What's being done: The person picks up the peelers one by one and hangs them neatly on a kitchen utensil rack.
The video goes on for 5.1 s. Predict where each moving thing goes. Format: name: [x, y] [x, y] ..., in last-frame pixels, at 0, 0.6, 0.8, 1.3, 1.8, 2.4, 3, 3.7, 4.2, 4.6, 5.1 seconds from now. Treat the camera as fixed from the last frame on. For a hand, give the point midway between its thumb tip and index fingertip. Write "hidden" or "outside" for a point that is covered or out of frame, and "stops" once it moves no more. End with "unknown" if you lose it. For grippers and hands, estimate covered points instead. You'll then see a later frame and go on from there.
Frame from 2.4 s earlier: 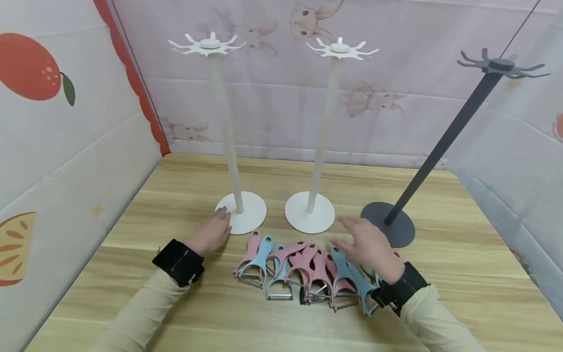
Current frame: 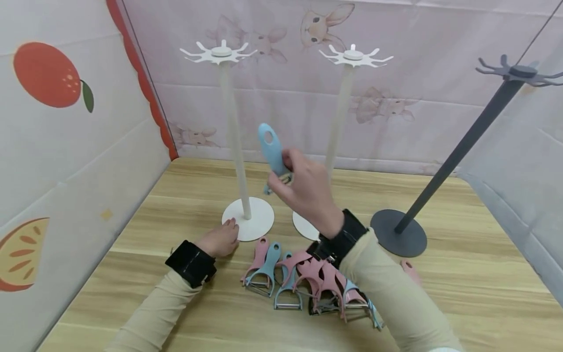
light blue peeler: [274, 157] [220, 91] [219, 94] stops
pink peeler: [412, 273] [412, 273] [412, 273] [412, 273] [412, 273] [412, 273] [423, 278] [387, 231] [326, 182] [279, 126] [239, 90]
right hand: [272, 167] [224, 109] [222, 110] [241, 137] [314, 205] [397, 261] [407, 273] [377, 229] [321, 175] [277, 121] [240, 81]

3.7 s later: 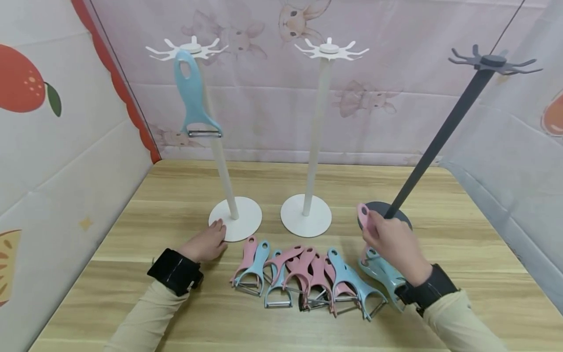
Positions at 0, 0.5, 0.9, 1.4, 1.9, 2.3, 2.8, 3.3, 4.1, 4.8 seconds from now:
pink peeler: [368, 225] [308, 178] [258, 123] [216, 87] stops
light blue peeler: [386, 271] [386, 271] [386, 271] [386, 271] [386, 271] [386, 271] [384, 269] [383, 269] [383, 265] [351, 220]
right hand: [362, 222] [303, 172] [255, 119] [213, 78] [229, 105] [261, 161] [315, 221] [362, 253] [375, 261] [343, 214]

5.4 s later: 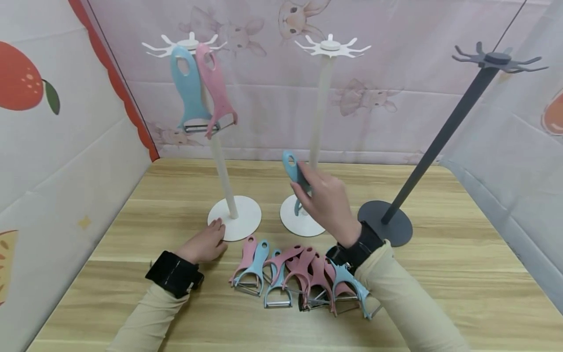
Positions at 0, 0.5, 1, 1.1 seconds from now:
light blue peeler: [297, 178] [269, 124] [242, 74] [238, 72]
right hand: [291, 173] [265, 120] [236, 70] [231, 67]

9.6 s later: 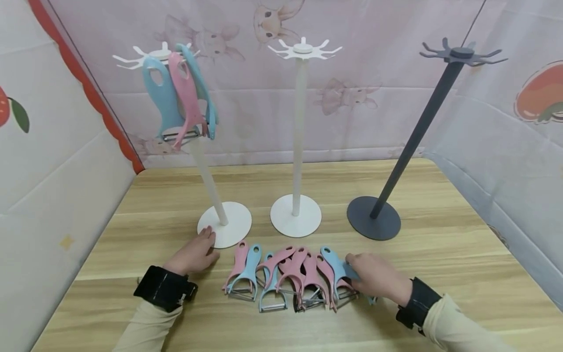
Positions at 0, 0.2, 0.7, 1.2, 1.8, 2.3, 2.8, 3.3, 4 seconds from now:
light blue peeler: [338, 268] [338, 268] [334, 265] [321, 249] [266, 169] [234, 95] [214, 70] [190, 66] [187, 69]
right hand: [347, 274] [339, 267] [328, 265] [312, 247] [263, 161] [232, 90] [211, 62] [188, 74] [185, 79]

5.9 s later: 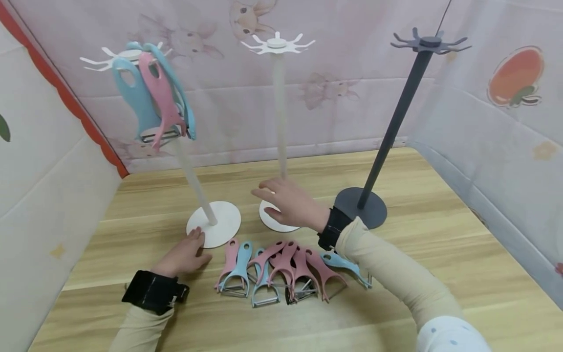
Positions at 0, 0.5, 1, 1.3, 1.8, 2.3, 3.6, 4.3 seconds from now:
left hand: [203, 244] [204, 244] [202, 244] [202, 240] [224, 259] [235, 260] stops
right hand: [255, 201] [287, 216] [285, 208] [282, 208] stops

